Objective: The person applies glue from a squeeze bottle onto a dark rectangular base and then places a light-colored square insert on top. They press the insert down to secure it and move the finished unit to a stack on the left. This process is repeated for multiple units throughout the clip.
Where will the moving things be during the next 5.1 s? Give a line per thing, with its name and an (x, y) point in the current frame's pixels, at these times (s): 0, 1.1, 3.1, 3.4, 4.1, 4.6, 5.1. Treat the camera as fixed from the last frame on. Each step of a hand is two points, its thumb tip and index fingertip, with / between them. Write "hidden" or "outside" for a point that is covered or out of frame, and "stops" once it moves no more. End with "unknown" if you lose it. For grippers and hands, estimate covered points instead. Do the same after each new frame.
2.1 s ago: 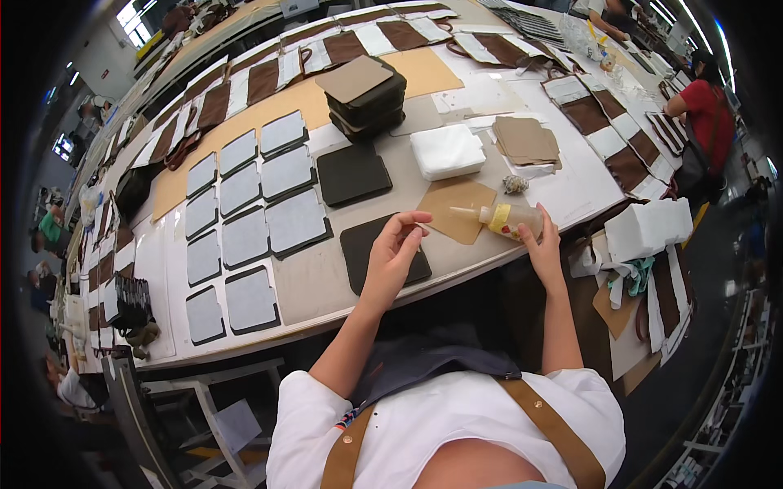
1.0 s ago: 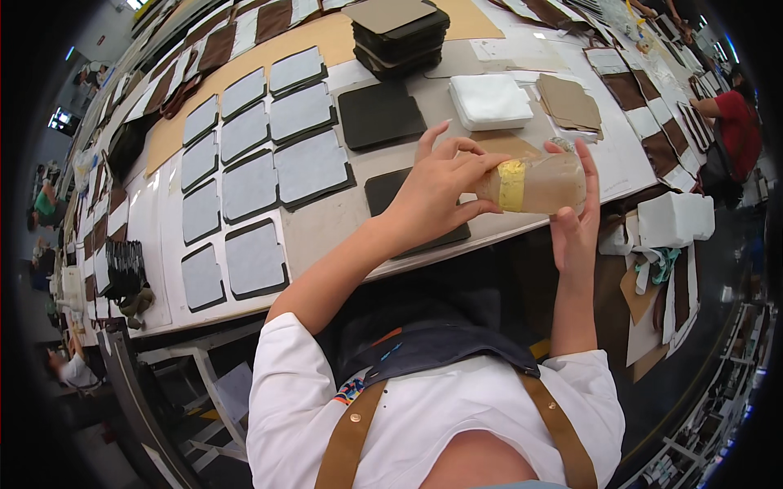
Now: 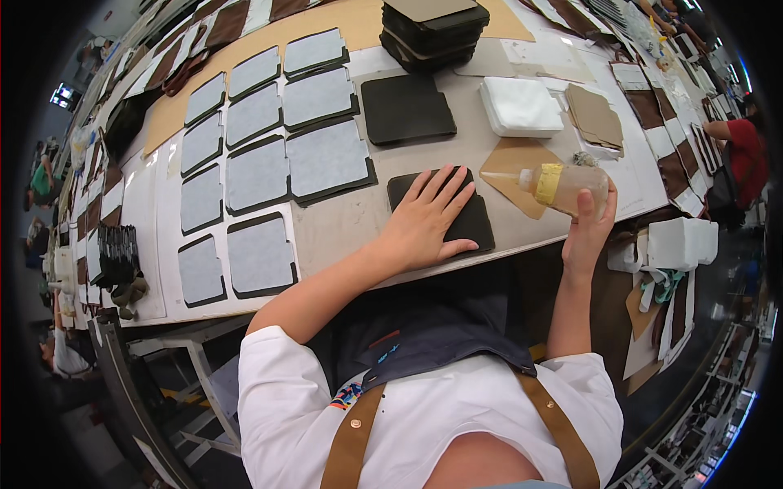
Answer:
glue squeeze bottle with yellow band: (564, 187) (556, 188) (548, 202) (543, 204) (514, 210) (467, 214) (474, 162)
left hand: (474, 244)/(470, 183) (436, 251)/(436, 204) (397, 219)/(405, 217) (396, 219)/(404, 217) (384, 218)/(392, 213) (369, 217)/(379, 212) (346, 221)/(348, 207)
right hand: (585, 188)/(596, 171) (573, 192)/(591, 170) (552, 208)/(586, 185) (543, 213)/(583, 187) (506, 223)/(556, 189) (455, 236)/(504, 188) (488, 173)/(502, 110)

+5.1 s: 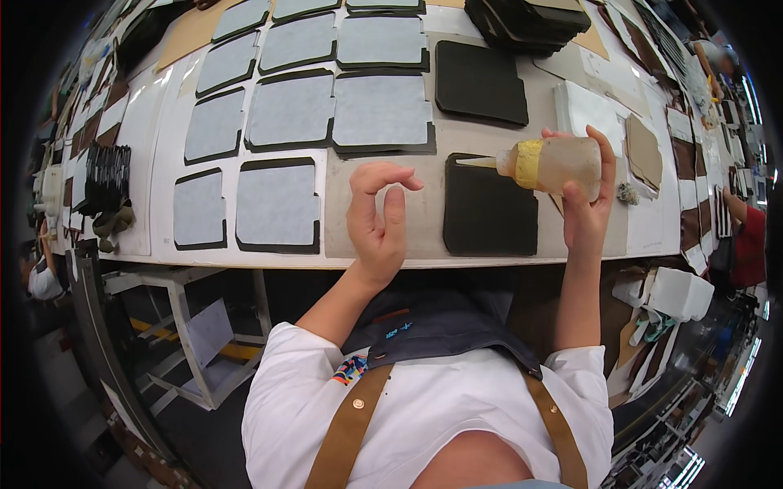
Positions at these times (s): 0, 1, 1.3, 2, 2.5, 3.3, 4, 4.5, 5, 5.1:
glue squeeze bottle with yellow band: (549, 166) (538, 204) (586, 196) (609, 171) (611, 185) (614, 212) (609, 219) (620, 257) (586, 304) (583, 305)
left hand: (398, 189)/(406, 174) (399, 181)/(412, 175) (398, 181)/(412, 174) (396, 179)/(411, 172) (394, 180)/(411, 169) stops
right hand: (566, 185)/(588, 125) (563, 219)/(557, 149) (627, 207)/(585, 155) (636, 187)/(624, 141) (635, 204)/(625, 150) (632, 237)/(633, 175) (632, 250)/(626, 178) (655, 285)/(633, 231) (584, 326)/(616, 301) (576, 326)/(615, 303)

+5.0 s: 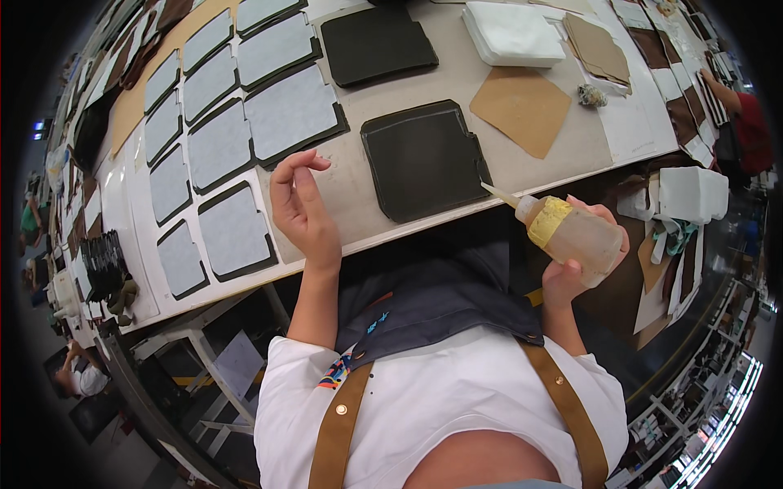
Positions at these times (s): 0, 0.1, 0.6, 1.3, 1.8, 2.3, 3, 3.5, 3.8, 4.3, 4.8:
glue squeeze bottle with yellow band: (570, 235) (565, 236) (525, 253) (610, 153) (595, 140) stops
thin white square insert: (515, 31) (515, 31) (515, 31) (515, 31) (515, 31) (532, 8) (424, 167) (438, 161) (427, 159) stops
right hand: (571, 261)/(612, 221) (561, 263)/(610, 223) (499, 289)/(574, 243) (639, 179)/(631, 154) (516, 75)/(526, 48) (559, 25)/(551, 25) (467, 153)/(459, 142) (475, 147)/(477, 143) (461, 139)/(468, 133) (458, 138)/(465, 133) (461, 140)/(458, 118)

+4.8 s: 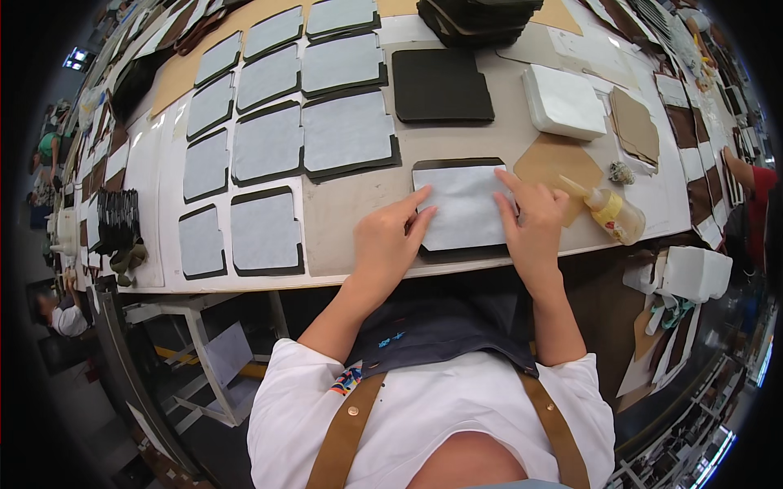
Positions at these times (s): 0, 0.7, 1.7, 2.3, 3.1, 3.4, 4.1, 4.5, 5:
left hand: (431, 213)/(428, 188) (428, 213)/(424, 188) (420, 206)/(419, 191) (419, 220)/(413, 181) (433, 271)/(432, 206) (447, 300)/(460, 241) (407, 254)/(412, 241) (425, 233)/(426, 206) (413, 226)/(416, 208)
right hand: (500, 197)/(502, 176) (502, 194)/(500, 181) (501, 202)/(502, 182) (509, 201)/(524, 166) (496, 261)/(528, 198) (472, 293)/(481, 234) (484, 253)/(488, 244) (481, 173)/(477, 159) (470, 184)/(466, 171)

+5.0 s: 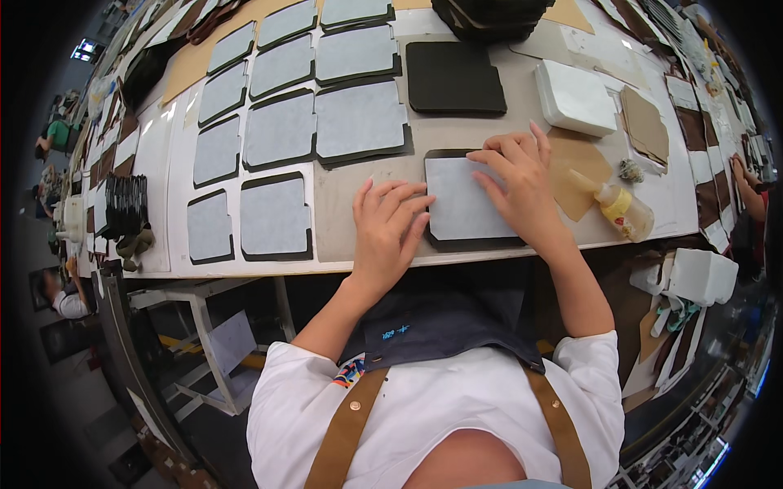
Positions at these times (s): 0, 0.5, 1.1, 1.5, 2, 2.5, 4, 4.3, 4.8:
dark rectangular base: (475, 199) (475, 199) (475, 199) (475, 199) (474, 198) (477, 194) (196, 164) (202, 108) (215, 147)
thin white square insert: (475, 199) (475, 199) (475, 199) (475, 199) (474, 197) (477, 193) (195, 164) (202, 108) (215, 147)
left hand: (424, 215)/(428, 197) (393, 207)/(410, 195) (399, 204)/(413, 197) (400, 205)/(413, 198) (401, 206)/(414, 199) (407, 211)/(411, 210) (163, 160)/(164, 161) (167, 119)/(172, 118) (182, 152)/(189, 153)
right hand: (481, 175)/(477, 162) (450, 248)/(452, 235) (462, 248)/(461, 247) (459, 249)/(462, 250) (450, 251)/(457, 246) (459, 248)/(461, 246) (544, 201)/(542, 191) (547, 200)/(544, 192) (548, 206)/(547, 197)

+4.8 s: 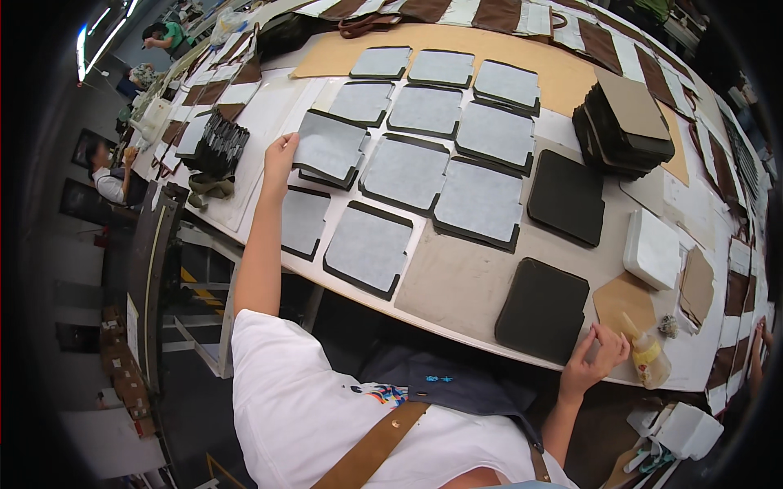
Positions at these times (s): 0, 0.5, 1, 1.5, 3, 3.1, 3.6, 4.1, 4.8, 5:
glue squeeze bottle with yellow band: (650, 361) (650, 361) (651, 351) (647, 359) (629, 349) (630, 350) (625, 352) (619, 352) (582, 337) (568, 332)
left hand: (296, 133)/(301, 137) (318, 143)/(319, 129) (465, 230)/(486, 224) (560, 347)/(584, 324) (510, 286)/(522, 256) (507, 274)/(514, 243) (501, 267)/(512, 254) (497, 263)/(509, 253) stops
right hand: (594, 333)/(596, 327) (616, 342)/(626, 332) (662, 359)/(674, 351) (647, 371)/(668, 355) (630, 360)/(662, 352) (629, 361)/(661, 353) (624, 361)/(658, 355) (616, 359)/(654, 354) (564, 343)/(622, 335) (548, 340)/(610, 325)

